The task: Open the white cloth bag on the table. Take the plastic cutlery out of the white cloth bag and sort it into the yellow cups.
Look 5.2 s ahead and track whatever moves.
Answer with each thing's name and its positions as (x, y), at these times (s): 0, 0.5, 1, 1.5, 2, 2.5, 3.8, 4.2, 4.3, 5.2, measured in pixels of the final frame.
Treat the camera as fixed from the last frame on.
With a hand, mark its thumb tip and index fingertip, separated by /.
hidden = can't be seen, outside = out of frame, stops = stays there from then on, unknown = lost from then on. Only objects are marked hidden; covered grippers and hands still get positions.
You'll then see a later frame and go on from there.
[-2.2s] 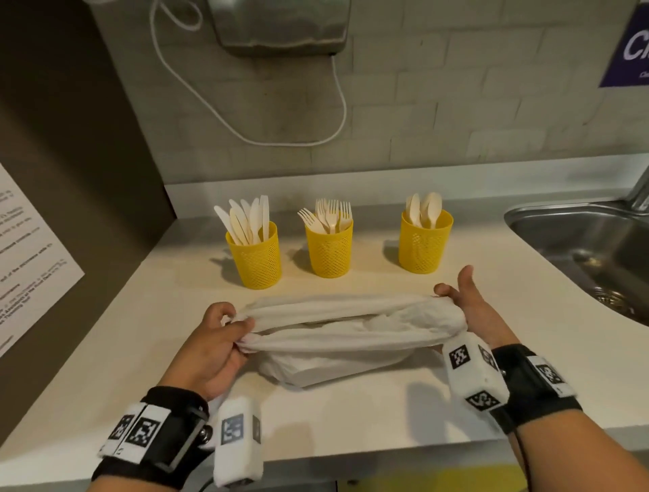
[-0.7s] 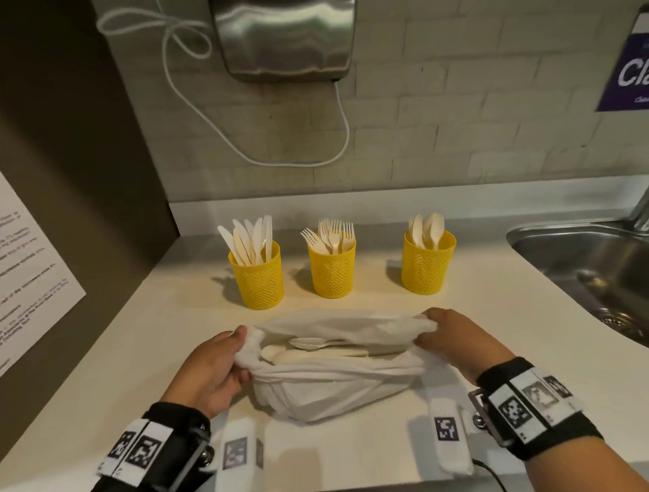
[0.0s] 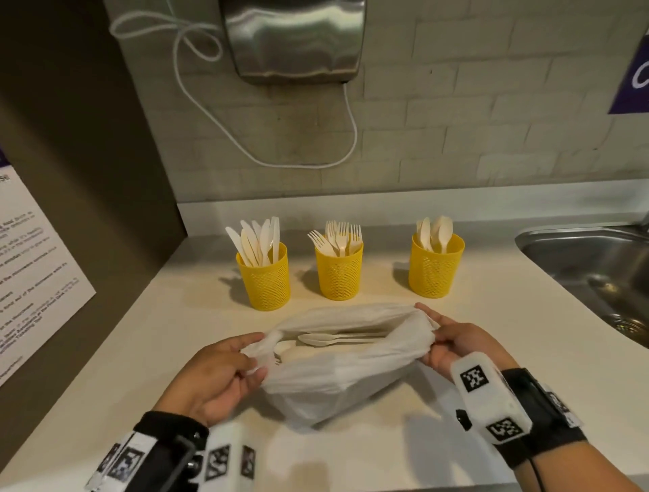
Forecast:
white cloth bag: (340, 363) (331, 365) (334, 363) (340, 354) (345, 348) (333, 346) stops
bunch of plastic cutlery, mostly spoons: (335, 342) (335, 342) (335, 342) (335, 342) (335, 342) hidden hidden hidden hidden (361, 279)
left hand: (255, 365)/(268, 337) (246, 346)/(248, 325) (266, 377)/(267, 333) (265, 358)/(286, 321) (293, 369)/(295, 316) unknown
right hand: (423, 343)/(412, 306) (415, 337)/(396, 323) (410, 354)/(399, 300) (407, 342)/(383, 321) (403, 337)/(383, 311) unknown

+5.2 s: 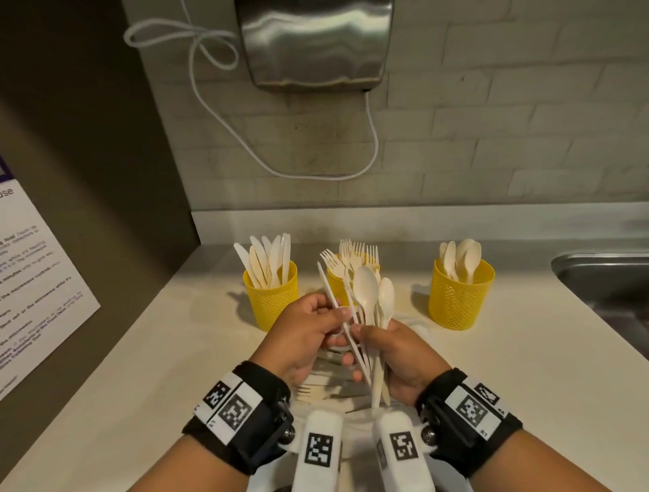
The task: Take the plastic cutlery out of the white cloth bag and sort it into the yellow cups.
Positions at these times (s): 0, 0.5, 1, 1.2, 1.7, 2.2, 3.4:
bunch of plastic cutlery, mostly spoons: (373, 327) (375, 325) (393, 318) (386, 319) (374, 321) (400, 320) (359, 336)
few white plastic knives: (343, 321) (324, 315) (268, 258) hidden hidden hidden hidden
white plastic fork: hidden hidden hidden hidden (340, 306) (328, 228) hidden
left hand: (350, 310)/(347, 306) (324, 303)/(327, 298) (276, 264)/(263, 249) (282, 247)/(263, 222) (347, 292)/(352, 281) (318, 210)/(316, 181) (281, 213)/(286, 207)
right hand: (346, 326)/(332, 321) (348, 324)/(342, 323) (368, 309)/(366, 313) (360, 313)/(356, 311) (353, 331)/(334, 335) (374, 316)/(367, 310) (338, 347)/(321, 337)

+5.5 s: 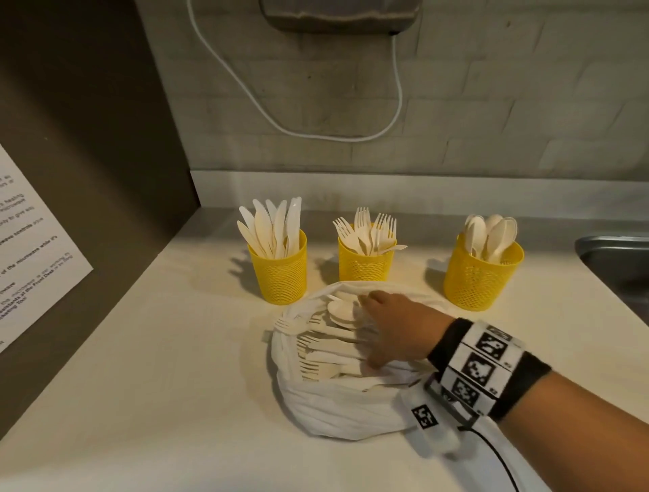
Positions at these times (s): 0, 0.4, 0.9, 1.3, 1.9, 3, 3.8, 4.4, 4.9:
bunch of mixed plastic cutlery: (350, 325) hidden hidden hidden hidden (419, 276) (367, 284) (365, 287) (386, 282)
bunch of plastic knives: hidden hidden hidden hidden hidden hidden (353, 270) (336, 283) (268, 201)

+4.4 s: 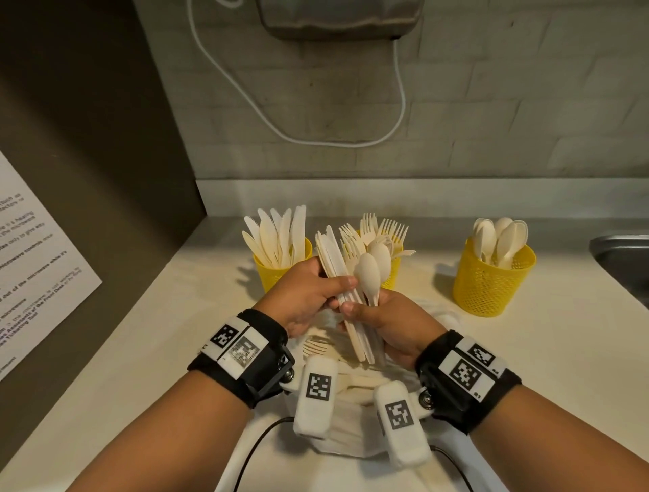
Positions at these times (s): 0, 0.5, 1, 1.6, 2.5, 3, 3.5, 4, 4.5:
bunch of mixed plastic cutlery: (372, 296) (394, 291) (404, 291) (420, 300) (470, 257) (489, 241) hidden hidden hidden
bunch of plastic knives: (343, 292) (272, 211) (291, 236) hidden hidden hidden hidden hidden hidden
white plastic fork: hidden (381, 282) (387, 285) (340, 206) hidden hidden hidden hidden hidden
left hand: (356, 280)/(354, 271) (280, 201)/(279, 197) (301, 233)/(268, 199) (326, 178)/(320, 141) unknown
right hand: (341, 302)/(331, 295) (370, 280)/(357, 279) (375, 286)/(363, 282) (390, 287)/(377, 284) unknown

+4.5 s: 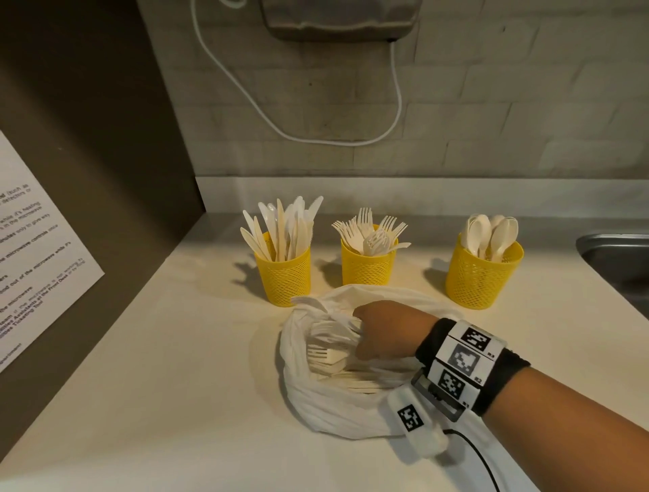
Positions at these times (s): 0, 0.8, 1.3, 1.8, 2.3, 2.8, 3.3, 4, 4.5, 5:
bunch of plastic cutlery, mostly forks: hidden hidden hidden (384, 300) (375, 298) (357, 305) (367, 306) (380, 302) (362, 285) (379, 293)
white plastic knife: hidden hidden hidden (253, 189) (273, 225) hidden hidden hidden hidden hidden
pair of plastic knives: hidden hidden hidden hidden hidden (353, 278) (268, 190) (298, 222) hidden hidden

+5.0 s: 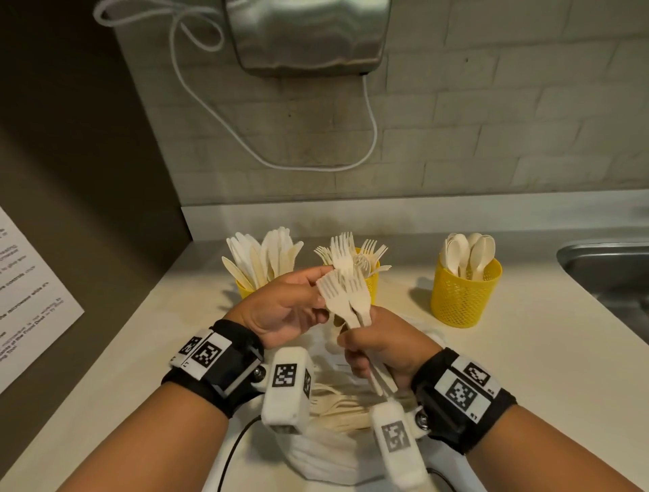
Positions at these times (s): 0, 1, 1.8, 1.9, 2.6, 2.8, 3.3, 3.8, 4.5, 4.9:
bunch of plastic cutlery, mostly forks: (359, 320) (374, 323) hidden hidden hidden (355, 257) stops
left hand: (333, 306)/(352, 276) (197, 179)/(187, 144) unknown
right hand: (337, 342)/(338, 326) (348, 318)/(355, 324) unknown

